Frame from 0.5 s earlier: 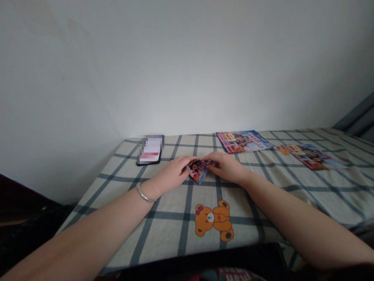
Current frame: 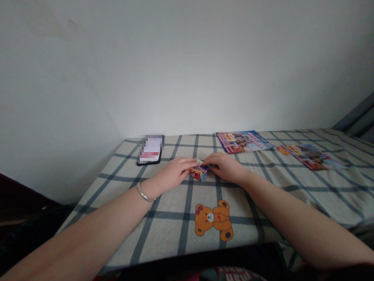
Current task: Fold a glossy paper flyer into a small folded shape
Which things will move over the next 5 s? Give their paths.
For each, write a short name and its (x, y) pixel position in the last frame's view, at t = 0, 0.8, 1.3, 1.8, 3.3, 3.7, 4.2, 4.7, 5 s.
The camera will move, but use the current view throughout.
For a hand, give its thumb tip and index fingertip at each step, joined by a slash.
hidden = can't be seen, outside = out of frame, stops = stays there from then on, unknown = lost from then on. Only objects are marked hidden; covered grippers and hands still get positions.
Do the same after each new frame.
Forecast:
left hand: (190, 170)/(201, 165) (189, 164)/(195, 159) (189, 166)/(195, 163) (190, 168)/(197, 163) (188, 166)/(195, 163) (187, 167)/(193, 164) (188, 168)/(194, 165) (188, 168)/(194, 165) (188, 171)/(198, 166)
right hand: (209, 167)/(201, 167) (209, 167)/(207, 167) (206, 170)/(204, 171) (206, 163)/(202, 156) (207, 165)/(203, 165) (205, 173)/(200, 174) (203, 175)/(200, 178) (205, 177)/(200, 179) (206, 177)/(202, 180)

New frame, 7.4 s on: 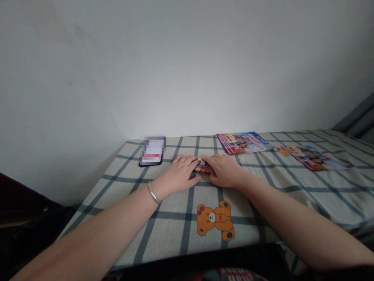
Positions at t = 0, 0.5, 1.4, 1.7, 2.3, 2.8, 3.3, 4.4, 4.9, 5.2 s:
folded glossy paper flyer: (203, 167) (204, 166) (204, 165) (204, 165) (204, 166) (204, 166) (201, 170) (200, 174) stops
left hand: (199, 177)/(200, 163) (199, 177)/(201, 162) (196, 181)/(199, 168) (192, 182)/(195, 174) (195, 183)/(201, 169) (196, 183)/(198, 175) (197, 177)/(195, 175) (196, 177)/(194, 177) (198, 173)/(194, 176) (195, 171)/(191, 173)
right hand: (211, 174)/(202, 160) (212, 173)/(207, 161) (206, 172)/(210, 166) (208, 171)/(210, 166) (209, 171)/(209, 165) (213, 172)/(209, 164) (204, 176)/(206, 177) (204, 177)/(208, 179) (205, 173)/(207, 176) (206, 170)/(210, 174)

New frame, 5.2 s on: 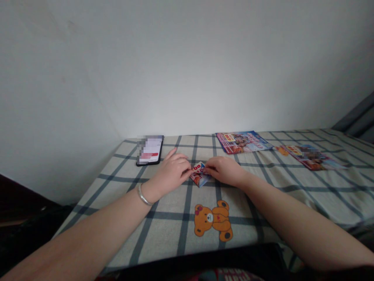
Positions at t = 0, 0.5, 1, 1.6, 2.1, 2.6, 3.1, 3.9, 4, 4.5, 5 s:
left hand: (193, 170)/(189, 172) (193, 169)/(188, 172) (191, 169)/(187, 170) (190, 169)/(187, 171) (192, 168)/(187, 172) (192, 169)/(187, 174) (193, 171)/(195, 168) (198, 175)/(199, 166) (198, 175)/(199, 166) (198, 175)/(198, 166) (198, 176)/(198, 173)

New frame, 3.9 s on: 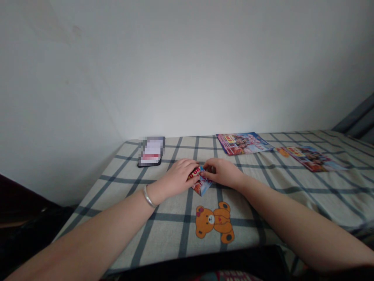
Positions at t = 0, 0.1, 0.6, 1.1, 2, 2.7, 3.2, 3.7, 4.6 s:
folded glossy paper flyer: (201, 180) (201, 180) (201, 181) (201, 180) (198, 176) (199, 175) (200, 175) (199, 175) (197, 167)
left hand: (199, 177)/(200, 167) (199, 177)/(200, 168) (199, 176)/(199, 167) (199, 177)/(199, 174) (193, 172)/(196, 169) (192, 173)/(195, 169) (192, 172)/(196, 169) (191, 172)/(196, 168) (189, 166)/(187, 165)
right hand: (201, 174)/(204, 172) (202, 174)/(205, 174) (201, 173)/(206, 174) (203, 173)/(205, 173) (204, 174)/(199, 175) (211, 172)/(211, 177) (218, 171)/(216, 175) (213, 172)/(212, 175) (205, 174)/(200, 172)

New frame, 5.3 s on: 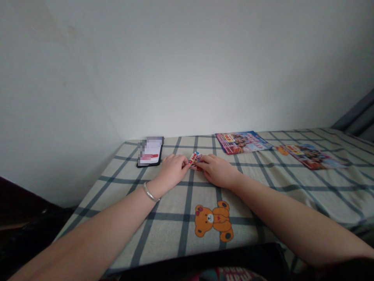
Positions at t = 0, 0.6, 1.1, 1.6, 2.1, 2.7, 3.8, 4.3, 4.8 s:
folded glossy paper flyer: (195, 162) (193, 162) (194, 162) (194, 162) (194, 163) (194, 162) (192, 169) (191, 166) (194, 164)
left hand: (190, 163)/(187, 167) (190, 162)/(186, 164) (188, 165)/(191, 164) (187, 168)/(188, 170) (184, 170)/(186, 173) (187, 168)/(192, 157) (185, 162)/(187, 160) (187, 164)/(185, 159) (190, 172)/(193, 162)

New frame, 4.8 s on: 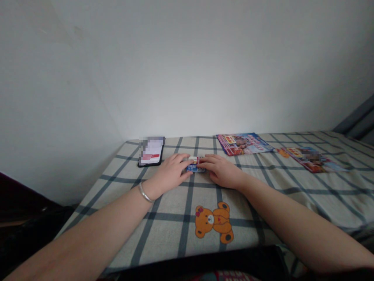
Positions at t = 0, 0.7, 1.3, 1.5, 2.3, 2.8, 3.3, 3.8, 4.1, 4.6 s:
left hand: (191, 173)/(194, 162) (192, 172)/(197, 165) (194, 178)/(193, 175) (195, 179)/(193, 175) (195, 177)/(192, 176) (195, 175)/(192, 175) (195, 174)/(193, 175) (193, 168)/(193, 167) stops
right hand: (210, 172)/(196, 168) (206, 175)/(196, 170) (202, 176)/(199, 176) (203, 176)/(200, 177) (203, 175)/(202, 176) (202, 174)/(202, 174) (203, 174)/(201, 173) (203, 168)/(202, 169) (206, 170)/(207, 171) (209, 168)/(213, 172)

